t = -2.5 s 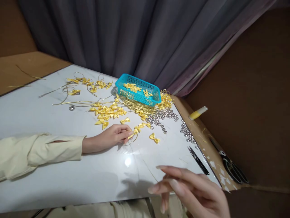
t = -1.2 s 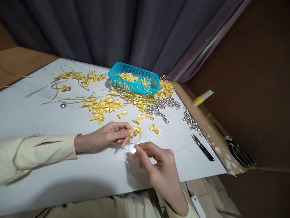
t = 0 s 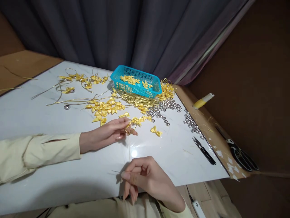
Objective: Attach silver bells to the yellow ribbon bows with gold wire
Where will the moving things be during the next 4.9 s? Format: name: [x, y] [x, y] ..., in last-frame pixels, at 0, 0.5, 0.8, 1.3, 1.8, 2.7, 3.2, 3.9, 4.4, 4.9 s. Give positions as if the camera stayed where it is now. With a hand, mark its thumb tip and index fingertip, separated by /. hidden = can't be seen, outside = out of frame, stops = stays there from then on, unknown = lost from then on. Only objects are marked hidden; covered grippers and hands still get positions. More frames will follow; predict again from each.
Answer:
yellow ribbon bow with silver bell and gold loop: [130, 126] [134, 128] [136, 129] [136, 130] [131, 124] [137, 132] [138, 133] [137, 134] [136, 136] [135, 137]
sewing needle with yellow thread: [118, 172] [140, 142] [139, 135] [141, 136] [118, 166] [140, 138] [142, 140] [142, 139] [140, 141] [139, 141]
left hand: [132, 121]/[127, 125] [135, 127]/[129, 133] [137, 129]/[131, 135] [136, 129]/[129, 135] [133, 122]/[131, 126] [136, 130]/[131, 136] [136, 132]/[130, 138] [136, 132]/[129, 138] [134, 134]/[125, 139] [133, 134]/[123, 139]
right hand: [121, 172]/[127, 186] [142, 145]/[140, 157] [140, 138]/[138, 149] [141, 138]/[140, 149] [125, 169]/[125, 181] [142, 141]/[140, 152] [143, 142]/[141, 154] [143, 143]/[141, 157] stops

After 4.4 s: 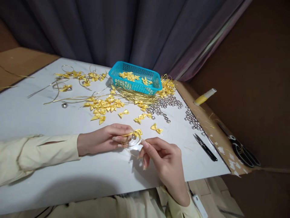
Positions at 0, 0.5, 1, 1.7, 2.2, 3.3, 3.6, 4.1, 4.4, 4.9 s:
yellow ribbon bow with silver bell and gold loop: [136, 134] [135, 135] [135, 138] [134, 140] [135, 140] [135, 139] [135, 141] [136, 142] stops
sewing needle with yellow thread: [140, 139] [139, 139] [139, 141] [138, 144] stops
left hand: [134, 132]/[124, 137] [132, 132]/[122, 137] [132, 135]/[122, 140] [132, 138]/[124, 143] [132, 138]/[125, 143] [132, 138]/[127, 142] [132, 140]/[126, 143] [133, 140]/[127, 145] stops
right hand: [142, 141]/[141, 153] [142, 142]/[140, 153] [142, 144]/[143, 159] [143, 146]/[143, 162] stops

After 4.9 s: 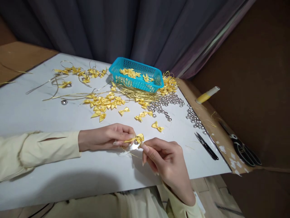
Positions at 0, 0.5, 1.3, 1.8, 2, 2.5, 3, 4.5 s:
left hand: [135, 137]/[130, 143] [136, 136]/[130, 142] [136, 138]/[126, 141] [137, 139]/[124, 142] [138, 138]/[125, 143] [137, 134]/[130, 141] [136, 135]/[130, 141] [137, 142]/[130, 149]

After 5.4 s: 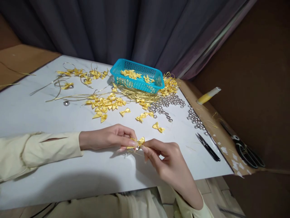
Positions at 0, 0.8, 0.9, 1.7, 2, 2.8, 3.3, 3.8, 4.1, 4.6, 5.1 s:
yellow ribbon bow with silver bell and gold loop: [138, 144] [135, 143] [134, 145] [137, 132] [137, 128] [137, 126] [135, 130] [136, 135] [136, 135] [135, 132] [133, 134]
sewing needle with yellow thread: [141, 145] hidden hidden [149, 124] [177, 116] [149, 136] hidden hidden hidden [162, 133] [201, 137]
left hand: [138, 145]/[132, 151] [138, 144]/[131, 149] [137, 145]/[135, 149] [139, 133]/[135, 137] [138, 129]/[136, 132] [138, 128]/[136, 133] [139, 128]/[134, 135] [139, 134]/[127, 138] [140, 133]/[129, 136] [137, 133]/[133, 138] [132, 134]/[129, 139]
right hand: [144, 148]/[142, 158] [135, 138]/[138, 143] [134, 137]/[138, 144] [156, 115]/[158, 131] [184, 110]/[174, 125] [155, 134]/[157, 152] [138, 144]/[136, 151] [137, 142]/[132, 148] [140, 145]/[138, 155] [171, 129]/[166, 140] [211, 130]/[203, 143]

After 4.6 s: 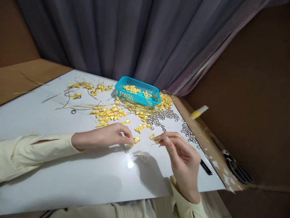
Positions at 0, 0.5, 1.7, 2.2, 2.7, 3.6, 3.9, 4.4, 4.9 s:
yellow ribbon bow with silver bell and gold loop: [134, 141] [132, 144] [130, 147] [131, 147] [136, 142] [139, 154] [141, 153] [140, 155] [140, 159]
sewing needle with yellow thread: [158, 143] [188, 146] [236, 157] [236, 171] hidden hidden hidden hidden hidden
left hand: [136, 142]/[132, 147] [131, 143]/[128, 148] [130, 146]/[127, 149] [132, 146]/[128, 150] [137, 144]/[133, 145] [140, 154]/[135, 159] [140, 156]/[137, 159] [138, 156]/[137, 153] [138, 156]/[131, 161]
right hand: [165, 139]/[161, 149] [195, 141]/[189, 151] [251, 150]/[250, 166] [240, 167]/[234, 192] [147, 187]/[150, 191] [140, 158]/[143, 160] [144, 157]/[145, 160] [143, 161]/[145, 164] [144, 163]/[146, 164]

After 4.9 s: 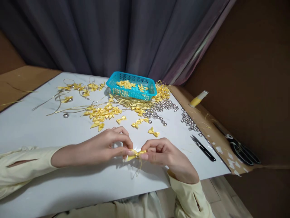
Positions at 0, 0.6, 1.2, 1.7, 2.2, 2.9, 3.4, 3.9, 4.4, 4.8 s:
yellow ribbon bow with silver bell and gold loop: [136, 155] [135, 155] [135, 155] [135, 157] [135, 150] [132, 141] [131, 138] [135, 141] stops
sewing needle with yellow thread: hidden hidden hidden hidden hidden hidden [190, 141] [145, 151] [136, 149] [136, 149]
left hand: [134, 153]/[129, 158] [135, 154]/[131, 162] [135, 153]/[132, 161] [132, 155]/[131, 163] [135, 147]/[131, 154] [133, 139]/[129, 147] [134, 135]/[128, 146] [135, 140]/[130, 148] stops
right hand: [139, 159]/[144, 159] [136, 157]/[143, 161] [137, 161]/[139, 160] [140, 159]/[138, 167] [142, 154]/[141, 149] [177, 161]/[175, 159] [190, 147]/[189, 141] [143, 161]/[143, 173] [137, 156]/[136, 171] [137, 156]/[137, 172]

